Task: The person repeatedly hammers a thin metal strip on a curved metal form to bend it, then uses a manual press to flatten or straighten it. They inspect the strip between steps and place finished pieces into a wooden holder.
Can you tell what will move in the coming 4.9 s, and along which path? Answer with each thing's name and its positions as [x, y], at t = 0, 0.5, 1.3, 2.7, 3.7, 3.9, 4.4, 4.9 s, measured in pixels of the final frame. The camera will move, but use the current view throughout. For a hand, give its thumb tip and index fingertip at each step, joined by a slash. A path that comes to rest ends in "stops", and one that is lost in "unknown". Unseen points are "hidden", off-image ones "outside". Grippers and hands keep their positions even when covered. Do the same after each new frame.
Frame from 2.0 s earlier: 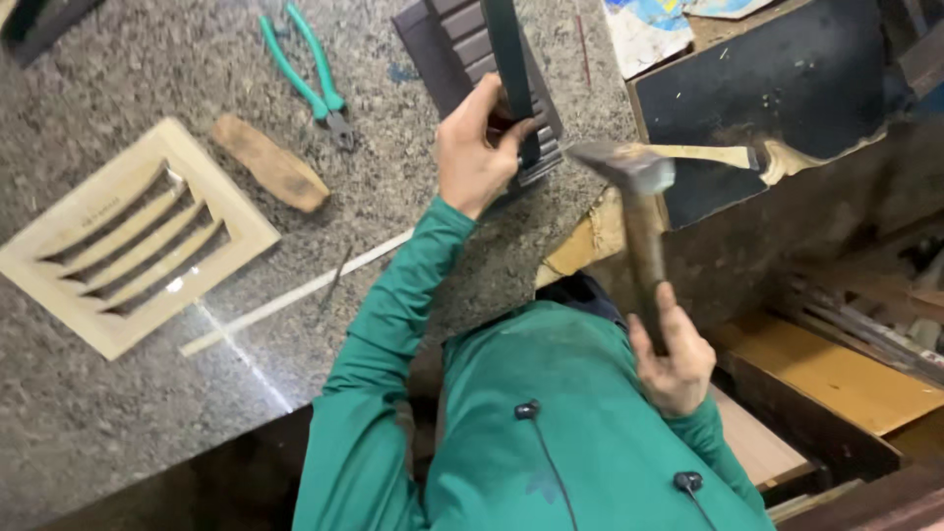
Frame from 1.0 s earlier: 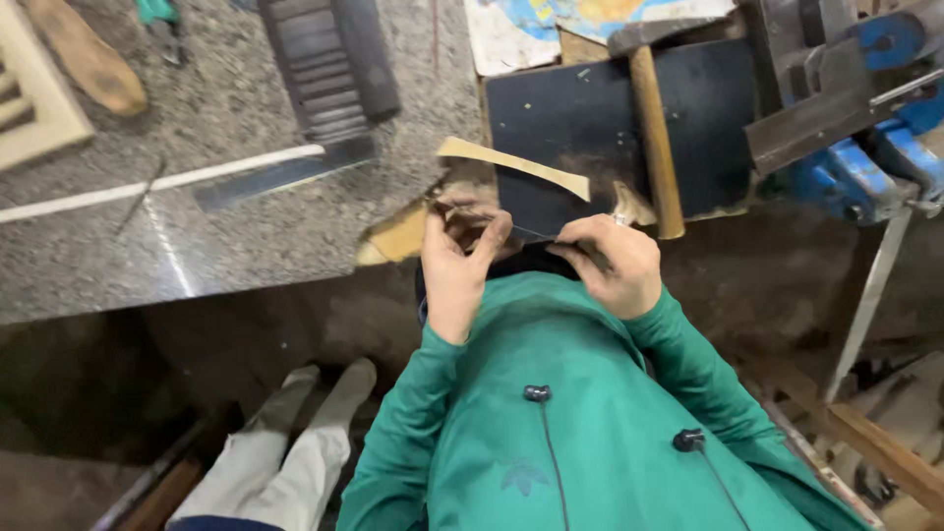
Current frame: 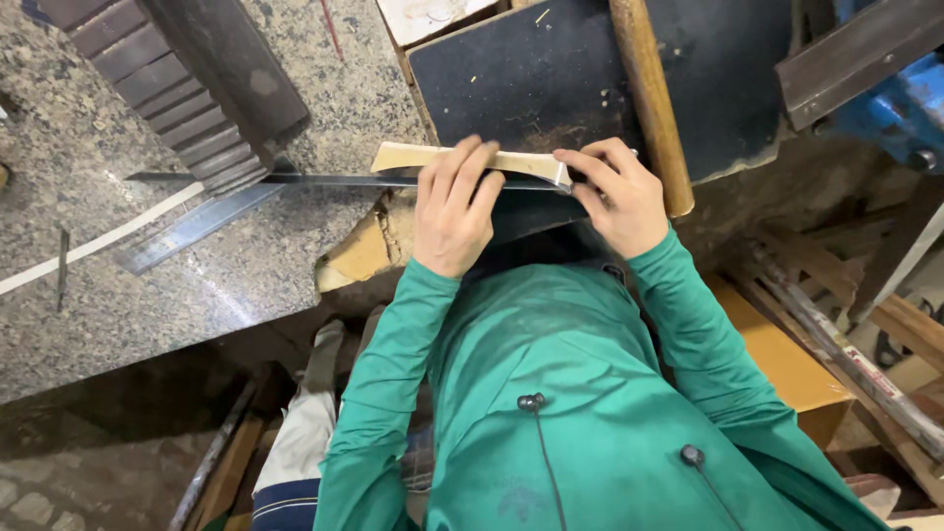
wooden-handled hammer: [646, 81] [646, 81] [646, 81] [377, 162] [543, 112] [664, 110] [716, 81] [716, 81]
long thin metal strip: [351, 180] [370, 198] [371, 226] [306, 218] [297, 238] [291, 315] [399, 255] [401, 186]
curved pale wooden slat: [469, 159] [471, 170] [496, 147] stops
left hand: [490, 189]/[498, 168] [490, 177]/[500, 163] [484, 222]/[509, 171] [311, 191]/[299, 175] [306, 214]/[294, 188] [350, 258]/[314, 203] [501, 259]/[541, 201] [530, 178]/[556, 152]
right hand: [578, 185]/[559, 151] [581, 182]/[560, 150] [597, 174]/[605, 136] [404, 213]/[337, 172] [544, 187]/[544, 103] [653, 159]/[664, 85] [584, 233]/[589, 195] [612, 159]/[615, 139]

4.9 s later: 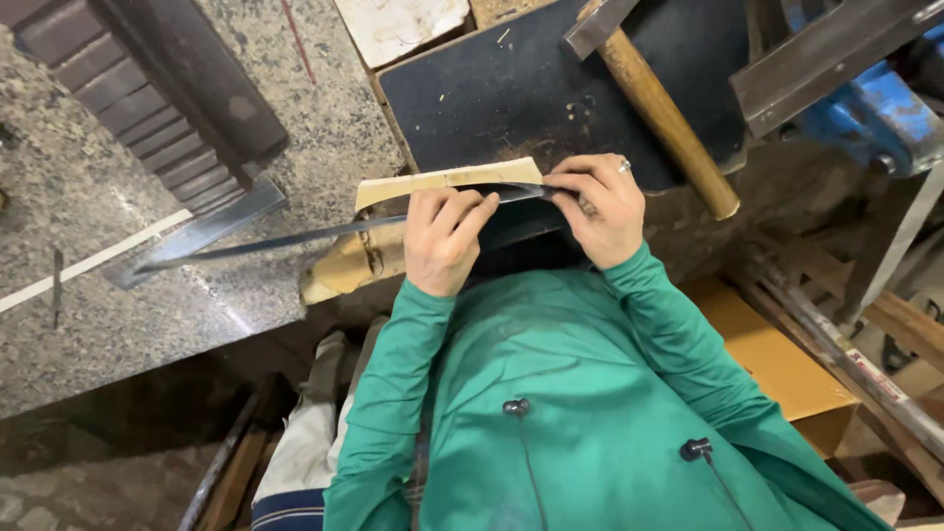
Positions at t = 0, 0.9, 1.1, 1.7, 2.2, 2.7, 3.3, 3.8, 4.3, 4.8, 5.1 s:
long thin metal strip: [347, 229] [346, 218] [341, 218] [335, 215] [369, 249] [382, 270] [366, 307] [407, 274] [368, 289] [342, 245] [339, 218]
left hand: [475, 216]/[494, 192] [480, 179]/[484, 175] [479, 179]/[480, 176] [473, 197]/[480, 179] [482, 217]/[475, 207] [504, 194]/[483, 200] [503, 212]/[481, 225] [477, 148]/[462, 175] [478, 208]/[471, 199] [433, 225]/[455, 185] [441, 201]/[444, 180]
right hand: [557, 194]/[554, 176] [549, 187]/[524, 155] [547, 186]/[526, 155] [534, 206]/[523, 161] [535, 203]/[553, 195] [561, 180]/[570, 176] [555, 197]/[563, 180] [521, 143]/[545, 144] [553, 189]/[547, 177] [531, 196]/[541, 182] [525, 184]/[532, 177]

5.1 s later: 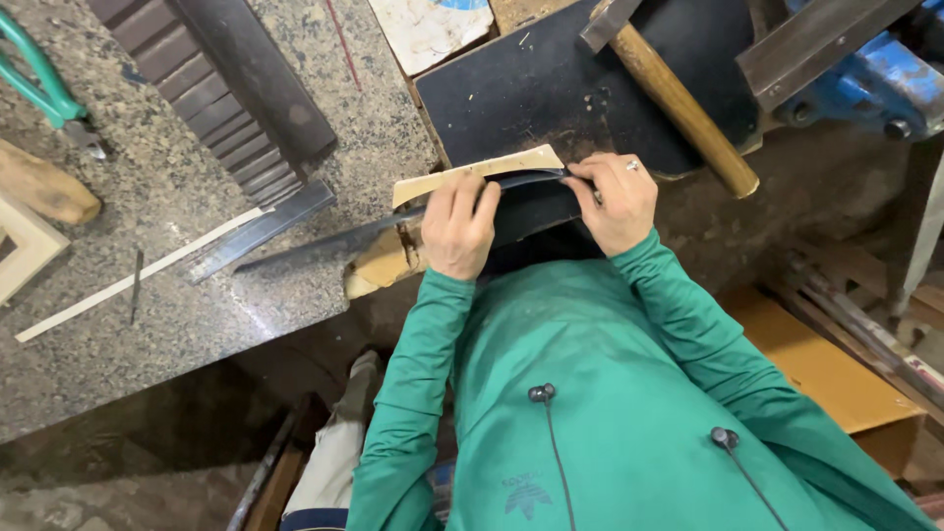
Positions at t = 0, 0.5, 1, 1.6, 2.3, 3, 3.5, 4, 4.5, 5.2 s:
long thin metal strip: [398, 218] [399, 224] [395, 222] [447, 242] [699, 1] outside outside outside [713, 170] [411, 243]
steel lever of the manual press: [923, 236] [923, 236] [923, 236] [923, 236] [861, 252] [885, 235] [882, 219] [887, 236] [934, 221] [934, 221]
left hand: [490, 198]/[493, 177] [478, 183]/[486, 159] [477, 179]/[483, 157] [538, 219]/[537, 180] outside outside outside outside [798, 134]/[788, 107] [492, 207]/[498, 187]
right hand: [567, 176]/[575, 168] [567, 173]/[544, 134] [555, 170]/[538, 139] [593, 182]/[604, 176] [876, 314]/[910, 319] [911, 289]/[943, 289] [907, 284]/[943, 286] [891, 291]/[917, 289] [915, 117]/outside [573, 183]/[562, 152]

